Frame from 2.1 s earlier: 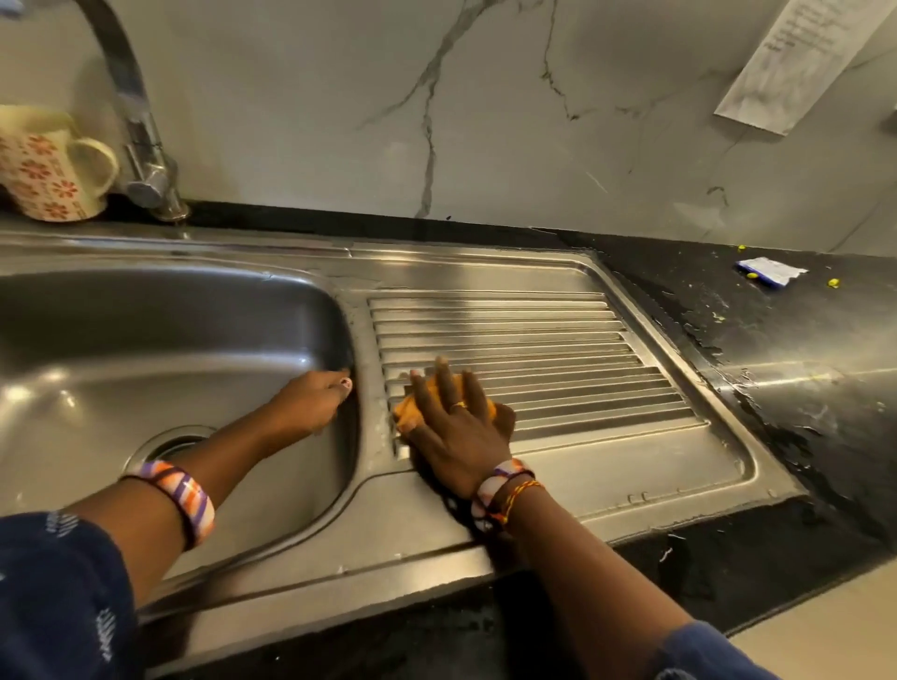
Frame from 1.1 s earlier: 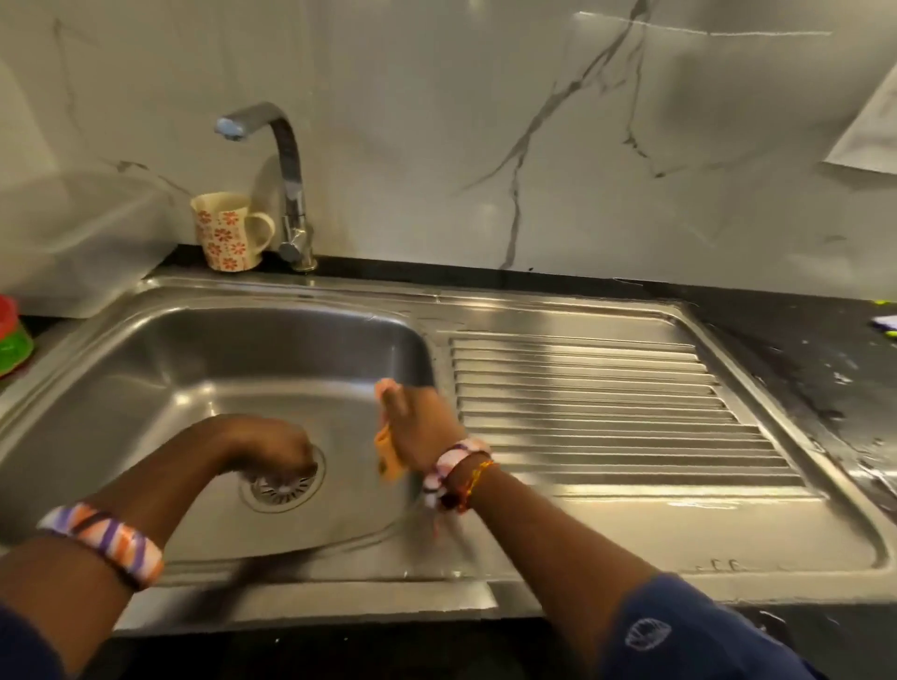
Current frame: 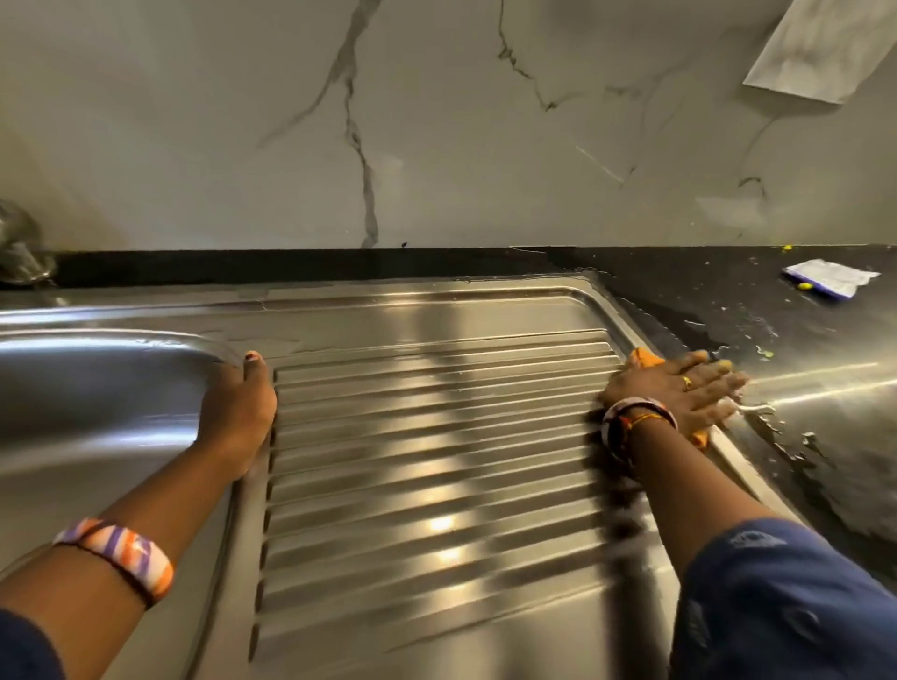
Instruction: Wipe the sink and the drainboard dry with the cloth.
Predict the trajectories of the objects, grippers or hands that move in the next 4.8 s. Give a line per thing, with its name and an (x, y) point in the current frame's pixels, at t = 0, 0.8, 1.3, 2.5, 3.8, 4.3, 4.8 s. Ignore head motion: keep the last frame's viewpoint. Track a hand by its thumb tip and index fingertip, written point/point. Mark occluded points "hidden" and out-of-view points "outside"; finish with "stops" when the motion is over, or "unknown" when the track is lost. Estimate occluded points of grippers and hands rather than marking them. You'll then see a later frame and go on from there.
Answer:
orange cloth: (666, 390) (507, 311) (359, 316) (241, 477) (665, 471) (588, 369) (553, 353)
left hand: (241, 347)/(248, 375) (223, 358)/(258, 367) (198, 347)/(242, 358) outside (234, 413)/(240, 433) (243, 413)/(258, 425) (241, 412)/(260, 456)
right hand: (634, 356)/(705, 358) (465, 297)/(495, 268) (318, 313)/(337, 270) (138, 565)/(184, 552) (610, 469)/(677, 458) (575, 363)/(583, 326) (531, 363)/(573, 324)

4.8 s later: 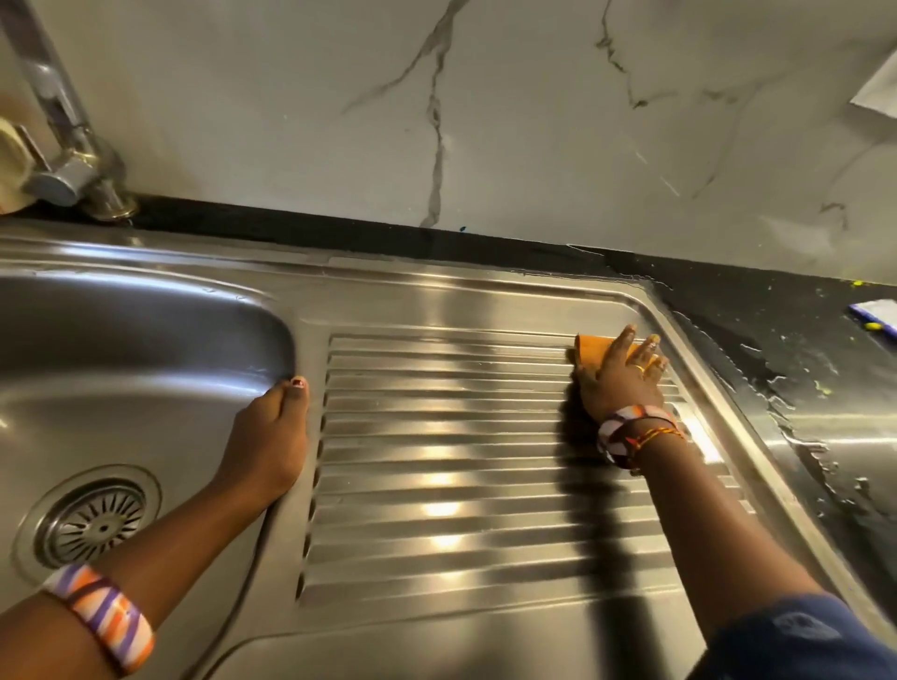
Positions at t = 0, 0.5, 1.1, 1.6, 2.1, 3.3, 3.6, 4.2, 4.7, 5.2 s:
orange cloth: (603, 359) (575, 368) (633, 311) (624, 373) (442, 339) (697, 473) (583, 486) (312, 556) (360, 532) (417, 502)
left hand: (297, 372)/(311, 417) (294, 371)/(309, 404) (292, 370)/(304, 409) (294, 373)/(304, 416) (293, 371)/(304, 410) (301, 368)/(290, 404) (296, 431)/(277, 486) (170, 663)/outside outside (167, 589)/(179, 582)
right hand: (579, 366)/(627, 332) (544, 360)/(578, 328) (519, 343)/(524, 334) (607, 342)/(664, 341) (423, 306)/(464, 280) (667, 459)/(710, 424) (564, 475)/(598, 419) (276, 564)/(279, 488) outside/(24, 658) (397, 485)/(433, 454)

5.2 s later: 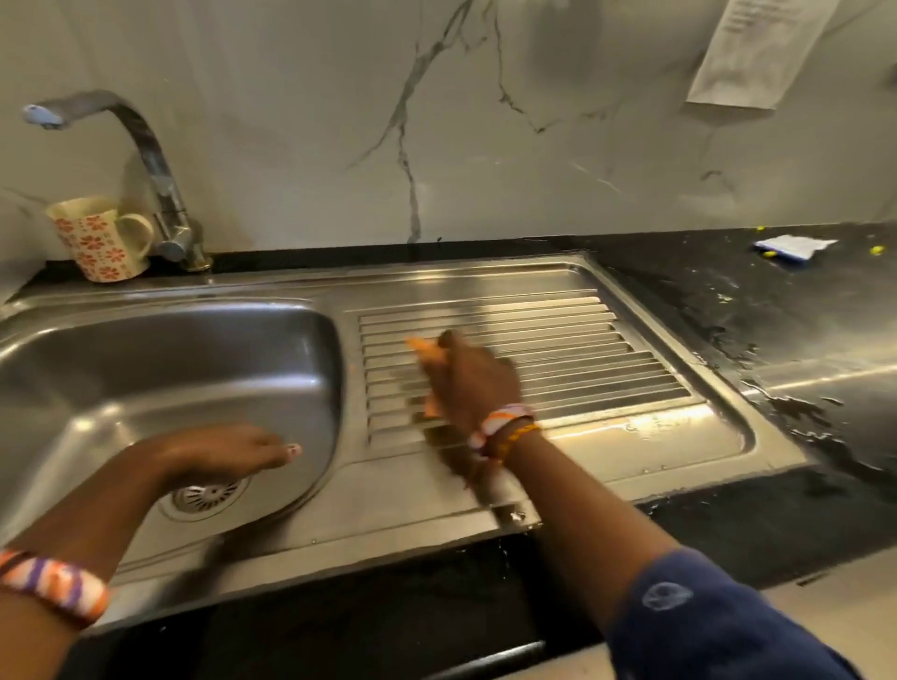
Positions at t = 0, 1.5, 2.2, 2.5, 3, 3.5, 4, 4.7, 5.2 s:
orange cloth: (432, 370) hidden (128, 508) (478, 364) (678, 407) (460, 450) (325, 485) (235, 473) (536, 412)

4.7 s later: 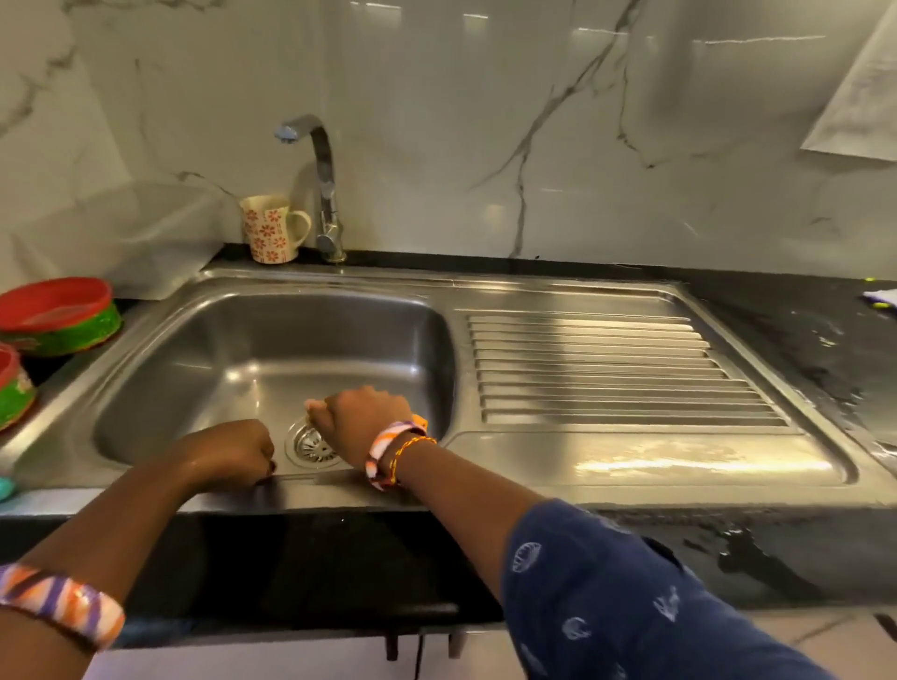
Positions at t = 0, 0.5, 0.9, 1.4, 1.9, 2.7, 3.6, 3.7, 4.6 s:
orange cloth: (385, 421) (634, 417) (795, 415) (699, 319) (643, 287) (548, 256) (481, 288) (455, 282) (471, 387)
left hand: (274, 464)/(266, 482) (504, 378)/(488, 364) (506, 318)/(494, 299) (476, 314)/(464, 299) (467, 307)/(446, 283) (433, 318)/(404, 301) (429, 342)/(433, 354) (430, 339)/(432, 351) (382, 425)/(367, 437)
right hand: (317, 395)/(339, 411) (700, 447)/(757, 465) (766, 407)/(840, 410) (680, 312)/(722, 305) (631, 286)/(655, 270) (544, 258)/(540, 245) (457, 291)/(472, 261) (431, 288)/(438, 259) (444, 409)/(432, 383)

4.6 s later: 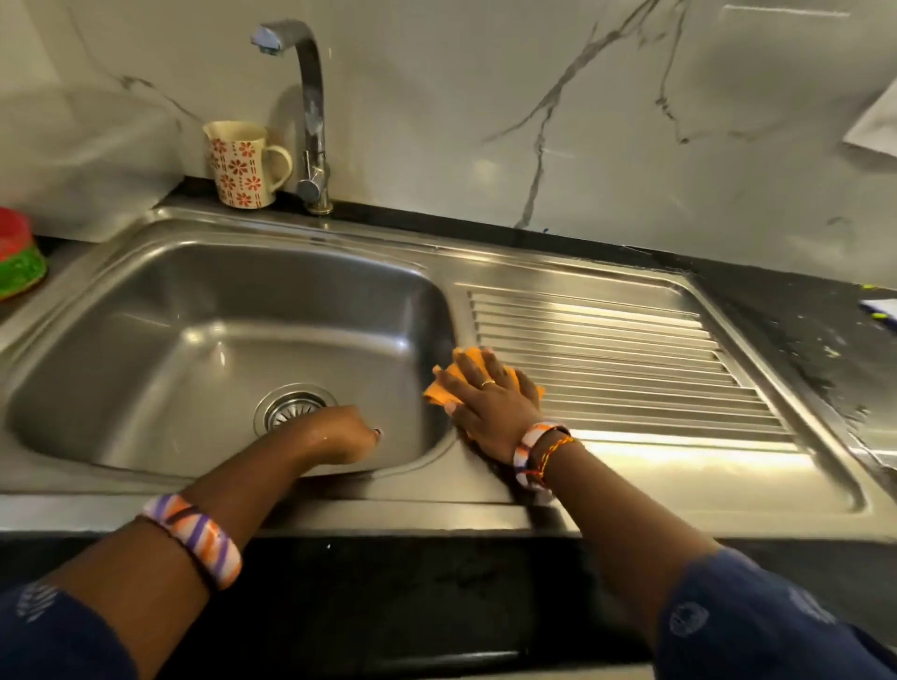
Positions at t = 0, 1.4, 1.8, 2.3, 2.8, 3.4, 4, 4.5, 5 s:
orange cloth: (474, 381) (771, 444) (776, 432) (683, 304) (509, 286) (498, 406) (609, 479) (262, 522) outside
left hand: (369, 418)/(351, 427) (449, 352)/(422, 330) (461, 298)/(432, 278) (461, 301)/(440, 275) (443, 300)/(430, 297) (428, 432)/(412, 444) (292, 453)/(270, 481) (7, 463)/(28, 414) outside
right hand: (442, 405)/(429, 373) (706, 409)/(789, 420) (708, 410)/(767, 415) (658, 287)/(678, 290) (479, 290)/(467, 278) (454, 426)/(439, 405) (576, 481)/(580, 439) (209, 551)/(212, 465) outside

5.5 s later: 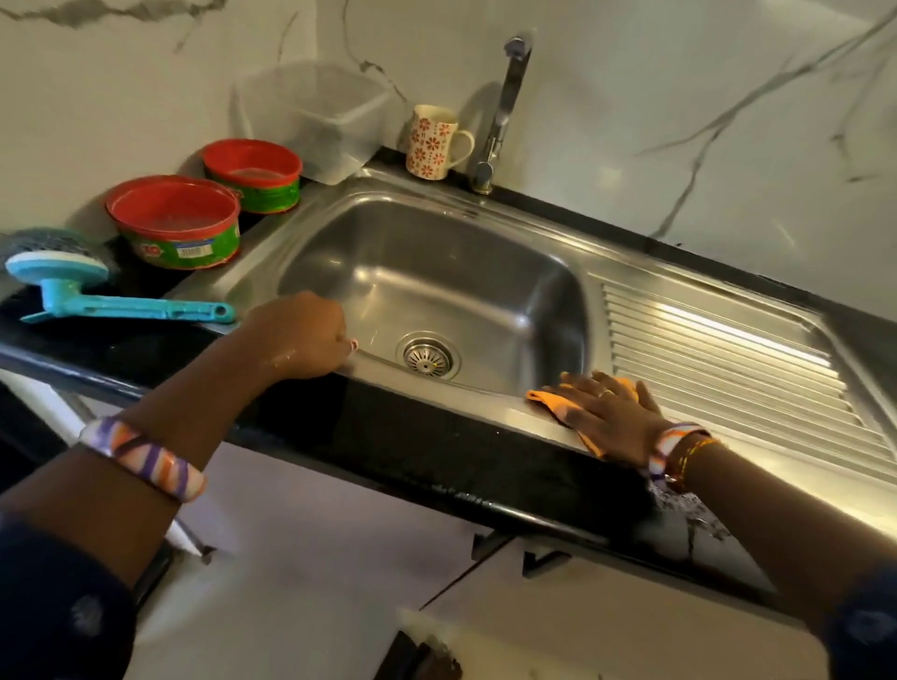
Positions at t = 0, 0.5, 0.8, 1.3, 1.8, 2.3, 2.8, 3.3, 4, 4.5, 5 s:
orange cloth: (586, 409) (483, 404) (357, 372) (253, 289) (263, 272) (206, 310) (255, 241) (254, 312) (264, 243) (295, 206) (318, 228)
larger red and green tub: (175, 220) (175, 220) (175, 220) (175, 220) (175, 220) (192, 183) (176, 193) (163, 226) (181, 203) stops
turquoise dish brush: (87, 290) (87, 290) (106, 278) (119, 277) (145, 253) stops
left hand: (359, 342)/(334, 355) (345, 316)/(332, 322) (213, 283)/(213, 287) (181, 316)/(179, 314) (179, 239)/(176, 222) (177, 176)/(192, 169) (160, 191)/(185, 183) (172, 244)/(180, 230) (276, 161)/(282, 143) (268, 156)/(269, 141) (277, 180)/(277, 162)
right hand: (546, 403)/(529, 394) (448, 398)/(424, 366) (339, 374)/(309, 331) (230, 297)/(246, 256) (258, 285)/(257, 267) (201, 311)/(154, 297) (259, 250)/(234, 227) (269, 306)/(233, 298) (272, 248)/(248, 239) (280, 207)/(278, 184) (341, 249)/(311, 216)

